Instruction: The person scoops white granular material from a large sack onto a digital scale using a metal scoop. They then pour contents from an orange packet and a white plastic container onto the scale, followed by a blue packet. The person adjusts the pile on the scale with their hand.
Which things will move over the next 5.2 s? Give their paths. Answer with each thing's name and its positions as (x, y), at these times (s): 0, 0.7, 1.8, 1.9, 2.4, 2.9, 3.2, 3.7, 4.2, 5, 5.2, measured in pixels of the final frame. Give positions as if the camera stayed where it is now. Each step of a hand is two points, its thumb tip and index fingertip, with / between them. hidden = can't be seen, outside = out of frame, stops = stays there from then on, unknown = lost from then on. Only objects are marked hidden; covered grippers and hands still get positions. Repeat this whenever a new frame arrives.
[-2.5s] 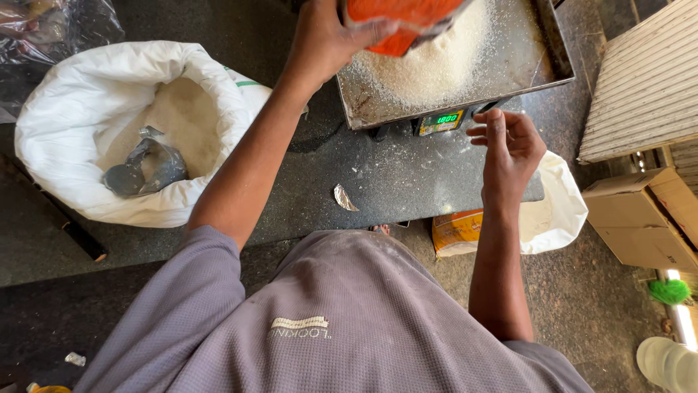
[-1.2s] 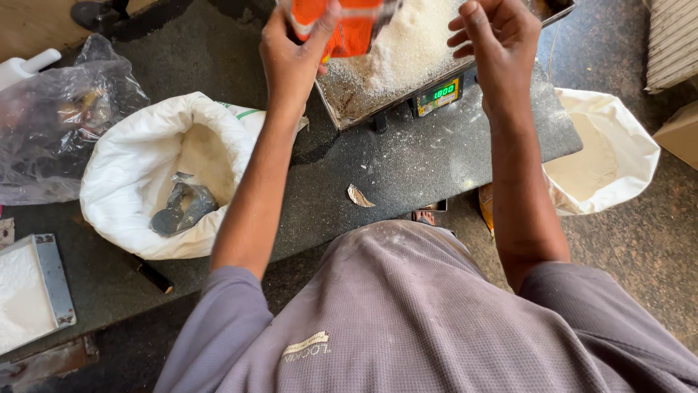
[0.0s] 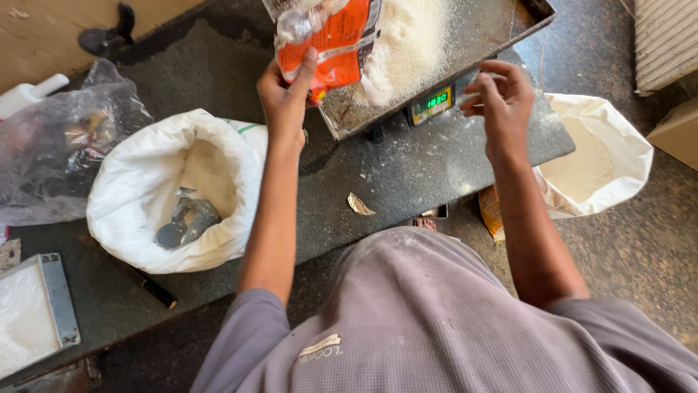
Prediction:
orange packet: (329, 46) (295, 45) (262, 136) (258, 133) (254, 135) (258, 121) (258, 118) (265, 101) (274, 97) (272, 156) (284, 172)
left hand: (307, 53)/(308, 56) (258, 58)/(271, 49) (270, 158)/(300, 155) (266, 156)/(298, 151) (259, 153)/(292, 146) (260, 143)/(298, 134) (260, 143)/(297, 131) (263, 124)/(298, 113) (269, 117)/(305, 112) (280, 176)/(307, 169) (298, 196)/(321, 199)
right hand: (481, 78)/(481, 68) (493, 131)/(493, 124) (391, 91)/(385, 78) (364, 97)/(356, 86) (345, 84)/(342, 85) (302, 82)/(293, 73) (306, 72)/(299, 67) (326, 2)/(319, 7) (360, 18)/(358, 7) (463, 72)/(462, 66) (406, 96)/(396, 90)

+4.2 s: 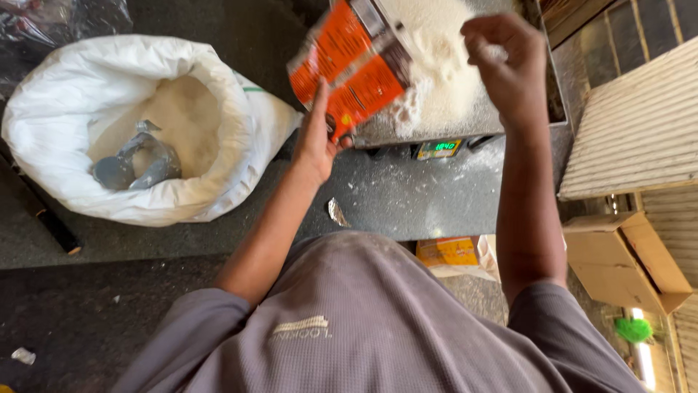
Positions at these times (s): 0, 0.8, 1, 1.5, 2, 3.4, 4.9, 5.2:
orange packet: (351, 68) (300, 123) (293, 144) (278, 137) stops
left hand: (321, 83)/(347, 96) (281, 146)/(311, 152) (285, 174)/(302, 187) (300, 195)/(284, 184) (302, 192)/(289, 179) (300, 183)/(291, 172) (270, 251)/(251, 237) (223, 287)/(215, 268)
right hand: (459, 42)/(459, 31) (503, 133)/(503, 127) (445, 129)/(440, 120) (418, 105)/(401, 101) (413, 112)/(400, 110) (433, 104)/(428, 100) (336, 181)/(331, 146) (242, 213)/(216, 183)

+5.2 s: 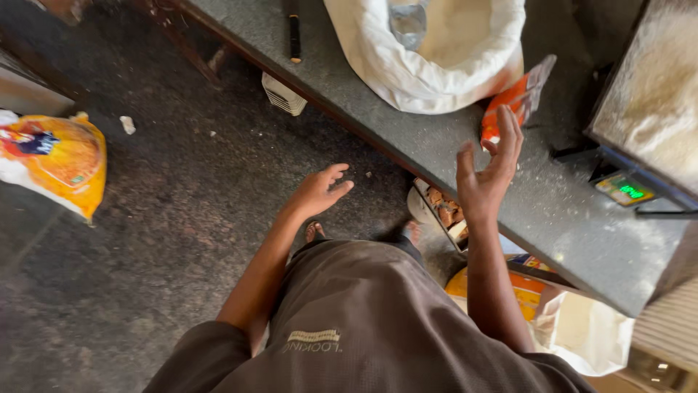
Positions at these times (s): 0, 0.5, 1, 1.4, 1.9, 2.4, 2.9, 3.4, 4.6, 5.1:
white plastic jar: hidden hidden hidden hidden hidden hidden outside (392, 62) (502, 159) (548, 98)
white jar lid: hidden hidden hidden hidden hidden hidden outside (435, 73) (690, 219) (688, 282)
left hand: (350, 187)/(343, 168) (275, 67)/(280, 51) outside outside unknown
right hand: (468, 148)/(500, 112) (484, 59)/(525, 17) outside unknown

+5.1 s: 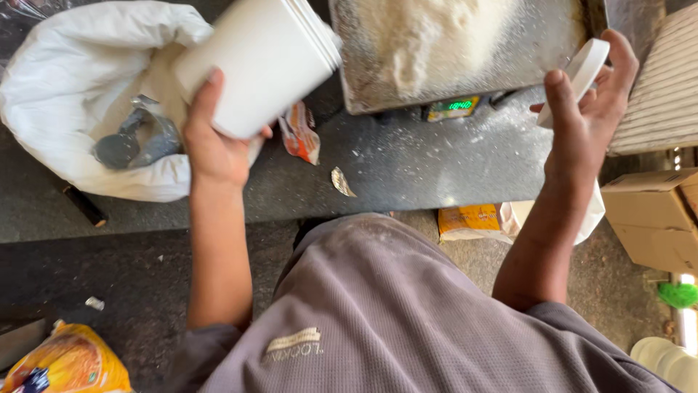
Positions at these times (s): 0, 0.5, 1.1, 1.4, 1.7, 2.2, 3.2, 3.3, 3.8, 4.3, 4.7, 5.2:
white plastic jar: (260, 66) (354, 16) (340, 7) (340, 19) (353, 22) (342, 31) (328, 32) (326, 25) (310, 8) (309, 29) (317, 33) (307, 41)
white jar lid: (576, 81) (570, 112) (596, 116) (569, 119) (571, 103) (584, 94) (584, 74) (587, 66) (611, 85) (600, 93) (585, 87) (573, 83)
left hand: (212, 84)/(231, 68) (357, 18)/outside (325, 0)/outside (322, 6)/outside (334, 11)/outside (332, 17)/outside (307, 26)/outside (300, 16)/outside outside (267, 20)/outside (286, 25)/outside (267, 33)/(255, 2)
right hand: (544, 83)/(605, 41) (535, 116)/(585, 83) (557, 120)/(612, 86) (545, 115)/(597, 74) (545, 103)/(593, 60) (547, 102)/(601, 60) (546, 80)/(605, 29) (552, 75)/(610, 23) (584, 87)/(639, 38) (572, 85)/(633, 41) (558, 81)/(618, 35) (550, 75)/(612, 28)

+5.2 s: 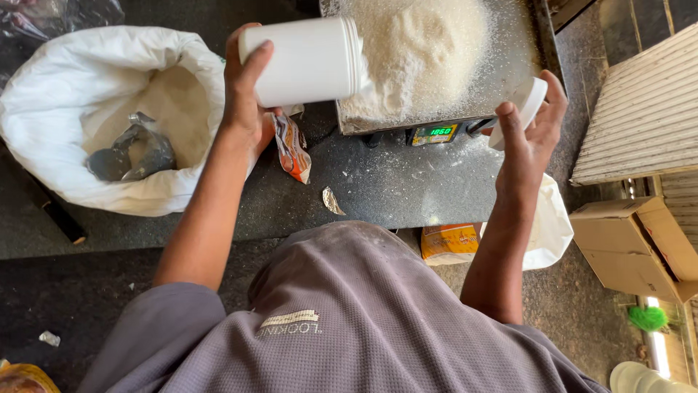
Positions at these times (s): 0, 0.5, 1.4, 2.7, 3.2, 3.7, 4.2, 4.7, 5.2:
white plastic jar: (301, 61) (298, 58) (291, 64) (300, 79) (295, 75) (303, 74) (297, 77) (330, 108) (250, 126)
white jar lid: (521, 111) (513, 115) (507, 122) (497, 126) (495, 130) (492, 127) (489, 122) (414, 92) (252, 82)
left hand: (268, 49)/(258, 24) (255, 54)/(266, 39) (251, 67)/(243, 40) (273, 85)/(244, 59) (253, 78)/(226, 51) (270, 78)/(248, 55) (259, 81)/(243, 61) (281, 114)/(334, 111) (194, 129)/(244, 124)
right hand: (503, 104)/(549, 72) (497, 106)/(534, 74) (494, 115)/(527, 86) (483, 124)/(513, 92) (480, 127)/(511, 94) (478, 124)/(509, 93) (473, 117)/(506, 85) (399, 103)/(418, 35) (243, 107)/(227, 44)

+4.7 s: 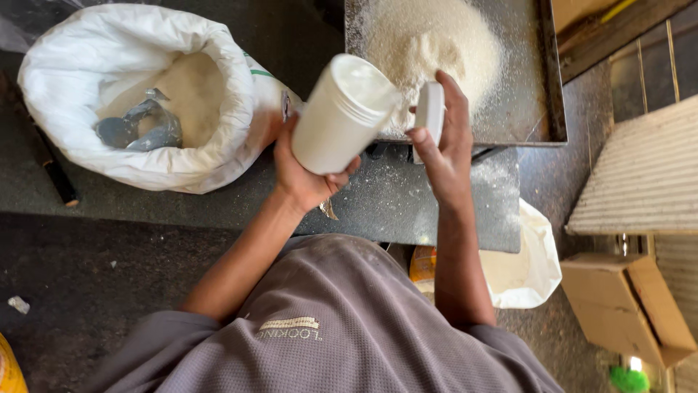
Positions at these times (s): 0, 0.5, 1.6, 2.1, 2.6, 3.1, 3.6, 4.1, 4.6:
white plastic jar: (342, 116) (263, 111) hidden hidden hidden hidden hidden hidden hidden
white jar lid: (429, 120) (282, 68) hidden hidden hidden hidden hidden hidden hidden
blue packet: hidden hidden hidden hidden hidden outside (115, 55) (299, 98) (320, 98)
left hand: (295, 109)/(346, 119) (206, 100)/(257, 108) outside outside outside outside (112, 43)/(155, 29) (313, 80)/outside (332, 72)/(350, 4)
right hand: (413, 126)/(444, 69) (267, 89)/(267, 26) unknown

